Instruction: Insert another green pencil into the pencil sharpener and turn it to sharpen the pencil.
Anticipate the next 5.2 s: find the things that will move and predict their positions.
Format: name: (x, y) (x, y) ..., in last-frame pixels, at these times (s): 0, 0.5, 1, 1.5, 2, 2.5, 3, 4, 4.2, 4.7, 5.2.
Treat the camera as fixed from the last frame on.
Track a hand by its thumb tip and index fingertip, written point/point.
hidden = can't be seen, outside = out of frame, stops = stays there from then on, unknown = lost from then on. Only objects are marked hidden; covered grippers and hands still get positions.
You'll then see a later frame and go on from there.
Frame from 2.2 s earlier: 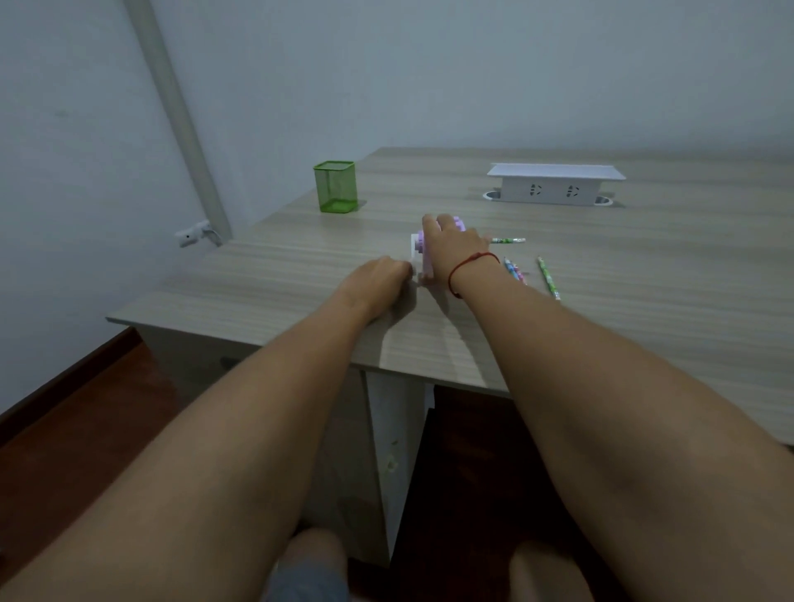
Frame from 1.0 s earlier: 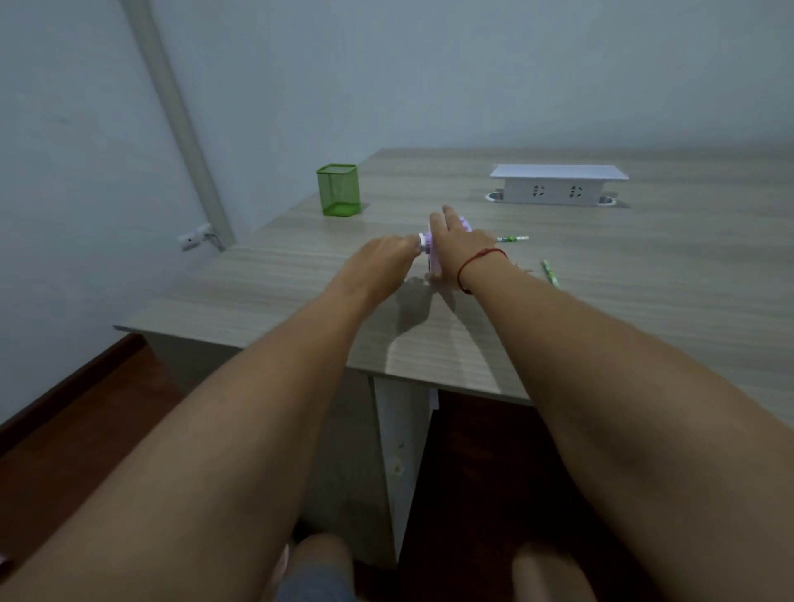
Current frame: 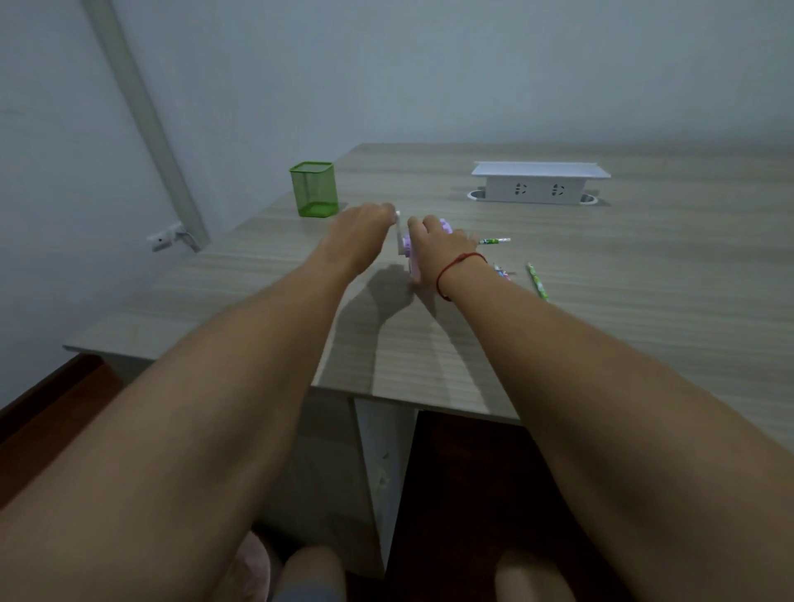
left hand: (383, 215)/(386, 216) (387, 271)/(389, 268) (393, 275)/(393, 280) (380, 230)/(379, 235) (390, 217)/(384, 226) (386, 262)/(386, 265) (395, 268)/(392, 268) (387, 257)/(389, 256) (393, 269)/(393, 273) (379, 230)/(381, 234) (389, 217)/(386, 221)
right hand: (414, 267)/(415, 230) (411, 277)/(416, 232) (400, 283)/(409, 227) (405, 280)/(412, 228) (412, 259)/(416, 228) (410, 277)/(415, 231) (410, 272)/(413, 230) (407, 269)/(412, 229) stops

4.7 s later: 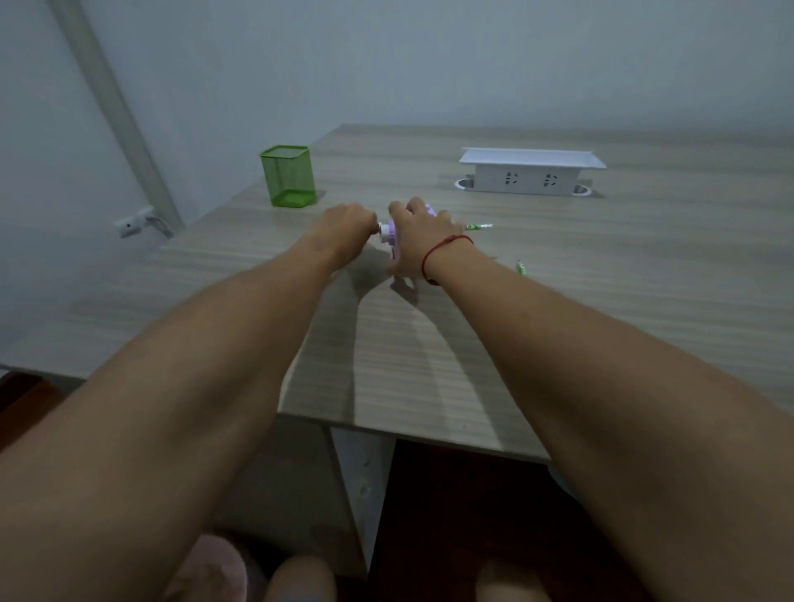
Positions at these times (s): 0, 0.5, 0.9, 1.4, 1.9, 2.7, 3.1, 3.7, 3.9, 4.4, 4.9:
purple crank pencil sharpener: (404, 240) (402, 239) (404, 242) (407, 239) (405, 239) (405, 241) (403, 240) (404, 237) (401, 237) (405, 239) (392, 268)
left hand: (358, 226)/(361, 229) (368, 213)/(365, 217) (373, 271)/(378, 268) (375, 247)/(377, 243) (374, 193)/(368, 194) (368, 252)/(370, 250) (374, 257)/(372, 255) (366, 238)/(381, 228) (373, 261)/(374, 263) (372, 264)/(369, 267) (360, 282)/(355, 287)
right hand: (391, 263)/(397, 217) (388, 267)/(395, 217) (390, 263)/(395, 222) (397, 274)/(393, 212) (400, 270)/(400, 214) (396, 274)/(399, 220) (394, 276)/(395, 220) (392, 266)/(398, 215) (393, 262)/(396, 214) (393, 268)/(396, 211) (389, 302)/(382, 218)

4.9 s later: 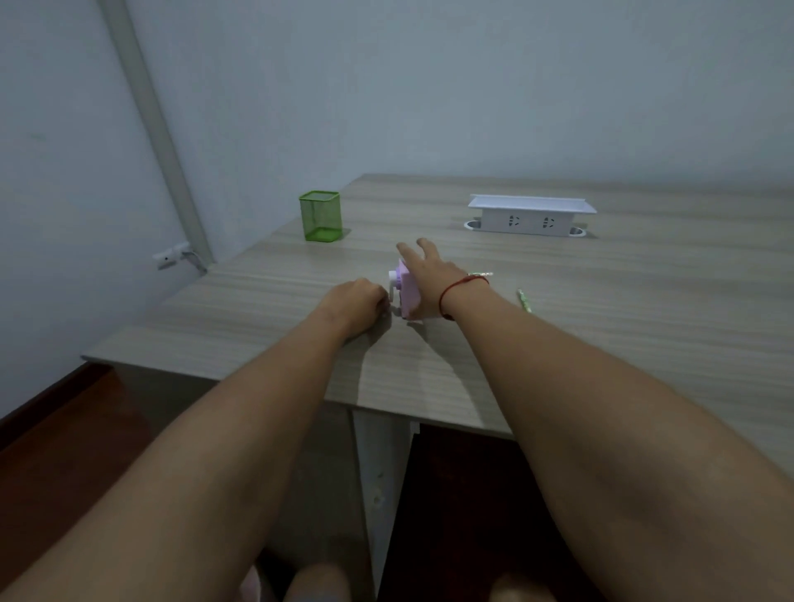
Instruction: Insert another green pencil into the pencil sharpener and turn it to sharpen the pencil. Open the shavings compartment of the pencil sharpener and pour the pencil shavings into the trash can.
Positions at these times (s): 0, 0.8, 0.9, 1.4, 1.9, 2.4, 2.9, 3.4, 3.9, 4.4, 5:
purple crank pencil sharpener: (409, 289) (424, 285) (424, 285) (424, 286) (426, 287) (426, 286) (427, 285) (428, 285) (429, 283) (427, 286) (428, 276)
pink shavings drawer: hidden hidden hidden hidden hidden hidden hidden hidden (434, 303) (446, 302) (472, 258)
green patterned pencil: (480, 274) (463, 278) (461, 279) (450, 281) (457, 284) (518, 291) (554, 295) (555, 309) (555, 323) stops
left hand: (382, 300)/(378, 305) (417, 258)/(417, 258) (418, 256)/(421, 261) (415, 255)/(418, 261) (419, 255)/(425, 261) (418, 253)/(422, 262) (416, 256)/(421, 259) (416, 255)/(424, 257) (420, 258)/(423, 258) (418, 258)/(419, 260) (425, 232)/(411, 216)
right hand: (406, 317)/(402, 248) (455, 269)/(449, 268) (453, 268)/(449, 267) (468, 267)/(462, 259) (472, 287)/(467, 274) (540, 301)/(535, 293) (571, 306)/(568, 295) (526, 284)/(531, 275) (425, 313)/(435, 291) (438, 315)/(450, 305) (475, 271)/(493, 252)

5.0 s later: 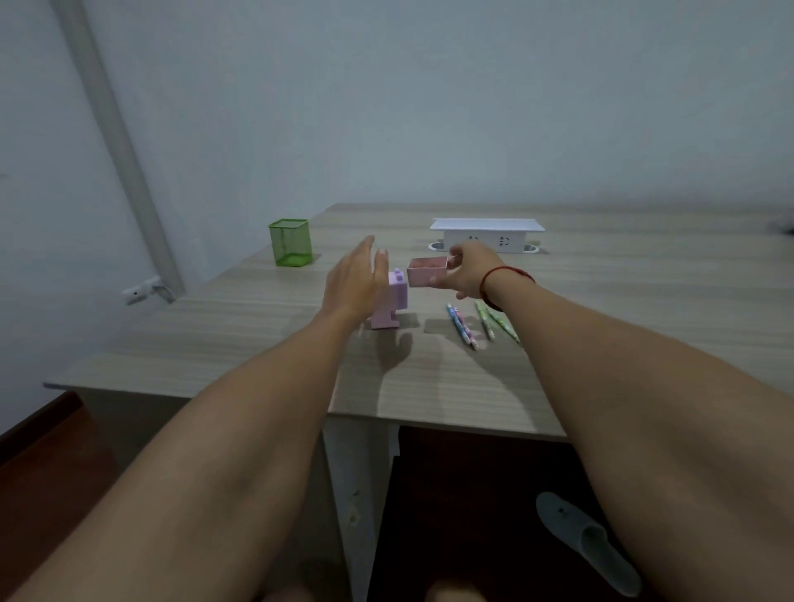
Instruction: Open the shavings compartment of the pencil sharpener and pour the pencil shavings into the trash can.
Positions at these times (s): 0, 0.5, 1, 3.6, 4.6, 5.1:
pink shavings drawer: (427, 272) (232, 274) (43, 461) outside outside outside
left hand: (381, 249)/(370, 236) (214, 277)/(213, 266) (20, 476)/(7, 457) outside outside outside
right hand: (429, 283)/(446, 266) (227, 288)/(249, 271) (52, 478)/(70, 451) outside outside outside

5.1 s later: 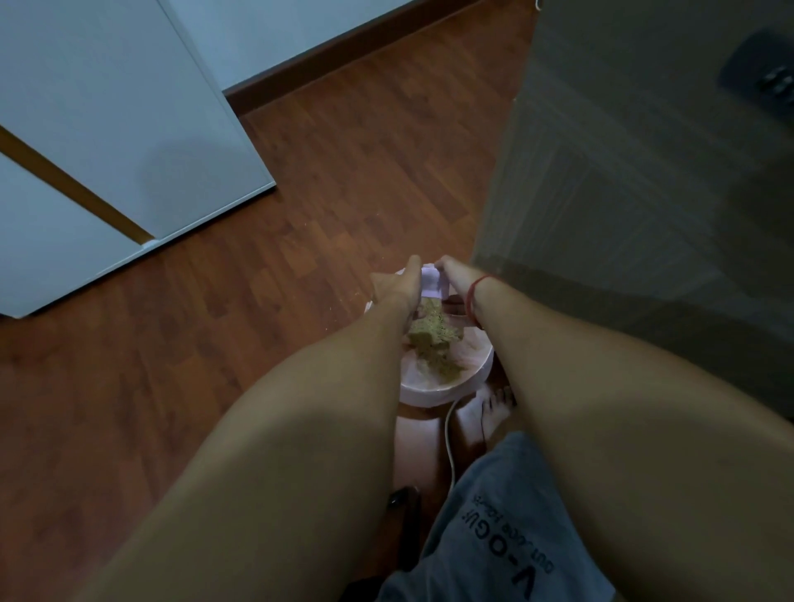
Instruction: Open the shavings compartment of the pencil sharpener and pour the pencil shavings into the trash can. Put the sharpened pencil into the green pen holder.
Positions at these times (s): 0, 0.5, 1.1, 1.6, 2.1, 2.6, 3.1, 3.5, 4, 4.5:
pink shavings drawer: (432, 282) (433, 282) (432, 279) (428, 285) (423, 254) hidden hidden hidden hidden hidden
left hand: (420, 259)/(412, 279) (420, 261)/(411, 279) (416, 256)/(407, 276) (410, 263)/(403, 279) (375, 231)/(408, 242) unknown
right hand: (438, 275)/(437, 288) (439, 272)/(438, 288) (436, 265)/(435, 282) (427, 273)/(429, 288) (427, 278)/(435, 242) unknown

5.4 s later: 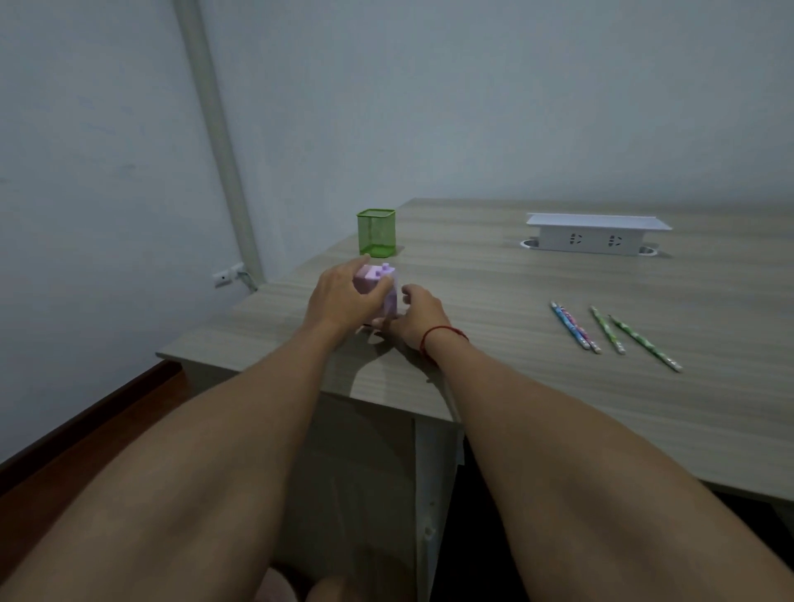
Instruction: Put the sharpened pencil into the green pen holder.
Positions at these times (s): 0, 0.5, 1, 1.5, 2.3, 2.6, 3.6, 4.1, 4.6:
green patterned pencil: (645, 343) (645, 343) (645, 343) (645, 343) (645, 343) (645, 343) (645, 343) (645, 343) (629, 334)
blue patterned pencil: (568, 325) (568, 325) (545, 333) (522, 341) (401, 188) (366, 166) (375, 230) stops
pink patterned pencil: (579, 329) (576, 330) (572, 331) (567, 332) (459, 201) (405, 176) (380, 230) stops
left hand: (391, 275)/(368, 259) (529, 287)/(520, 295) (572, 312)/(536, 306) (547, 319)/(522, 305) (402, 184)/(396, 182) (367, 160)/(359, 156) (407, 118)/(387, 122) (585, 247)/(557, 238) (586, 320)/(575, 310)
right hand: (373, 321)/(395, 298) (567, 308)/(579, 313) (579, 327)/(592, 322) (567, 339)/(585, 330) (447, 204)/(463, 186) (396, 169)/(402, 170) (463, 104)/(473, 95) (655, 237)/(659, 230) (652, 339)/(654, 333)

